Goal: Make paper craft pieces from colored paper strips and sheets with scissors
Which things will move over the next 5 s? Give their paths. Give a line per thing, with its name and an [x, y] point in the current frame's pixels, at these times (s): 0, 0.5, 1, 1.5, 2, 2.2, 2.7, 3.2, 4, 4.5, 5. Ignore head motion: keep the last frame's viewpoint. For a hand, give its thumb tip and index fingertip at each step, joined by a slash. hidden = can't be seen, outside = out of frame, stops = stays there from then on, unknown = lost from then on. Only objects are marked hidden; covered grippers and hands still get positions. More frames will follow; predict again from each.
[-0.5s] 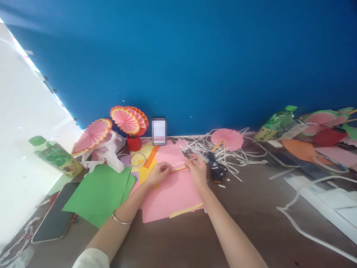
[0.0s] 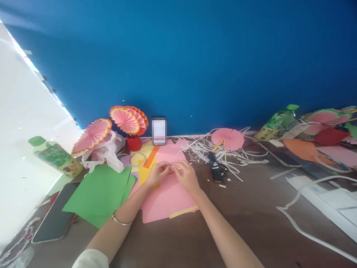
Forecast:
thin orange paper strip: [174, 161] [169, 156] [168, 161] [157, 160] [164, 168] [170, 170] [217, 177] [217, 178] [218, 178] [208, 179] [182, 171]
white tape backing strip: hidden hidden [186, 162] [195, 155] hidden hidden hidden hidden hidden hidden hidden
left hand: [171, 167]/[173, 168] [172, 169]/[175, 170] [156, 161]/[154, 164] [147, 158]/[148, 163] [159, 165]/[159, 169] [163, 164]/[165, 171] [185, 168]/[183, 170] [184, 149]/[190, 144] [158, 165]/[160, 161] [173, 176]/[170, 171] [165, 166]/[167, 164]
right hand: [175, 167]/[172, 166] [176, 167]/[173, 169] [192, 159]/[191, 159] [212, 157]/[208, 154] [167, 173]/[163, 169] [177, 162]/[177, 163] [211, 153]/[212, 153] [216, 154]/[217, 154] [212, 154]/[213, 155] [196, 160]/[195, 159] [177, 170]/[173, 169]

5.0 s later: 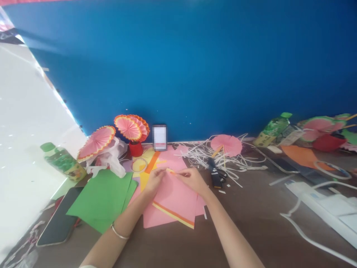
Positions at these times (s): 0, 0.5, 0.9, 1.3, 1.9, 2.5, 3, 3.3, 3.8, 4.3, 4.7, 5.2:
thin orange paper strip: [182, 176] [176, 176] [175, 175] [176, 174] [175, 174] [175, 173] [175, 172] stops
right hand: [177, 175]/[174, 174] [171, 173]/[173, 176] [171, 171]/[172, 176] [171, 171]/[171, 175] [170, 171]/[170, 174] [170, 171]/[171, 176] [170, 171]/[171, 175] [171, 172]/[169, 174] [172, 172]/[171, 174] [173, 172]/[172, 173] [176, 171]/[175, 171] [177, 171]/[174, 170]

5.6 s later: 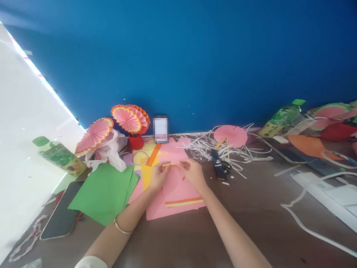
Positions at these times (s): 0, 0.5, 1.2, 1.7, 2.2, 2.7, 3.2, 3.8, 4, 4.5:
thin orange paper strip: [172, 165] [173, 166] [171, 168] [172, 166] [170, 174] [174, 167] [174, 168] [173, 168] [173, 168] [170, 180]
left hand: [170, 165]/[170, 162] [170, 164]/[170, 161] [174, 169]/[174, 164] [174, 168]/[174, 164] [175, 170]/[178, 165] [176, 171]/[175, 160] [177, 171]/[179, 165] [175, 169]/[177, 168] stops

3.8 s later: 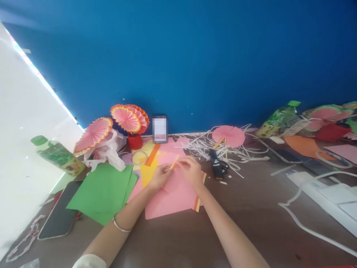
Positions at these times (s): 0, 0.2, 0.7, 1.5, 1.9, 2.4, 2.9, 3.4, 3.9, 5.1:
pink sheet with yellow borders: [184, 185] [184, 185] [184, 188] [184, 191] [184, 191] [182, 191] [180, 192] [179, 193] [178, 194] [182, 190]
thin orange paper strip: [172, 167] [172, 168] [170, 179] [170, 178] [170, 177] [172, 174] [171, 173] [171, 173] [171, 173] [176, 170]
right hand: [179, 162]/[178, 163] [180, 161]/[178, 162] [179, 163]/[178, 164] [180, 161]/[180, 161] [181, 161]/[181, 160] [177, 166]/[176, 166] [176, 167]/[173, 170] [175, 168]/[173, 170] [175, 168]/[176, 170] [184, 163]/[184, 164]

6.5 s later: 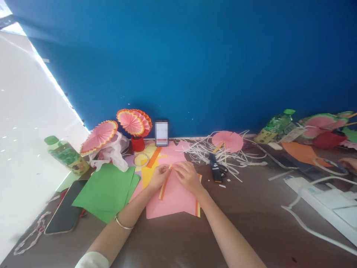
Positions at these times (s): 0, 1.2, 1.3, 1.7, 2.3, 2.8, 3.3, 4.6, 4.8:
pink sheet with yellow borders: [180, 191] [179, 192] [178, 194] [177, 194] [178, 195] [178, 190] [176, 184] [158, 174] [158, 171]
thin orange paper strip: [166, 183] [165, 184] [164, 185] [163, 185] [164, 184] [168, 176] [170, 168] [151, 160] [147, 161]
left hand: [172, 168]/[174, 167] [172, 168]/[174, 168] [173, 169]/[175, 169] [172, 169]/[173, 170] [168, 170]/[173, 170] [171, 171]/[172, 169] [150, 160]/[151, 154] [146, 176]/[152, 173] [146, 184]/[151, 173]
right hand: [177, 170]/[171, 168] [177, 170]/[173, 169] [177, 169]/[174, 169] [175, 169]/[174, 169] [177, 167]/[177, 164] [181, 164]/[182, 160] [193, 160]/[194, 152] [174, 170]/[171, 174] [155, 194]/[159, 183]

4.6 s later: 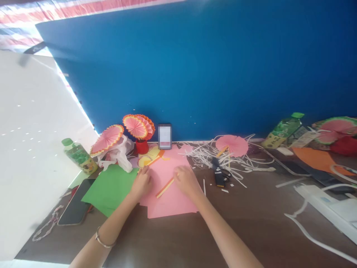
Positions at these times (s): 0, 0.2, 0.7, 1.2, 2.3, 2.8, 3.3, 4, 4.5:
pink sheet with yellow borders: [160, 176] [160, 173] [168, 179] [168, 171] [205, 156] stops
thin orange paper strip: [153, 162] [150, 164] [155, 172] [156, 172] [192, 154] stops
wide orange paper strip: [161, 154] [161, 154] [161, 154] [161, 154] [161, 154] [161, 154] [156, 158] [153, 154] [153, 152]
yellow paper strip: hidden hidden hidden hidden [157, 178] [156, 181] [159, 189] [159, 189] hidden
plain pink paper sheet: [174, 197] [174, 197] [174, 197] [174, 197] [174, 197] [174, 197] [173, 186] [172, 186] [169, 186]
left hand: [148, 178]/[154, 175] [149, 185]/[153, 175] [153, 193]/[159, 184] [146, 181]/[147, 180] [149, 192]/[155, 183] [156, 206]/[166, 196] [155, 175]/[160, 166] [155, 168]/[158, 167] [163, 165]/[160, 167]
right hand: [175, 173]/[173, 176] [157, 195]/[160, 184] [176, 198]/[174, 184] [181, 182]/[178, 184] [182, 184]/[178, 176] [181, 189]/[178, 179] [181, 189]/[178, 179] [180, 189]/[175, 180] [177, 189]/[174, 180]

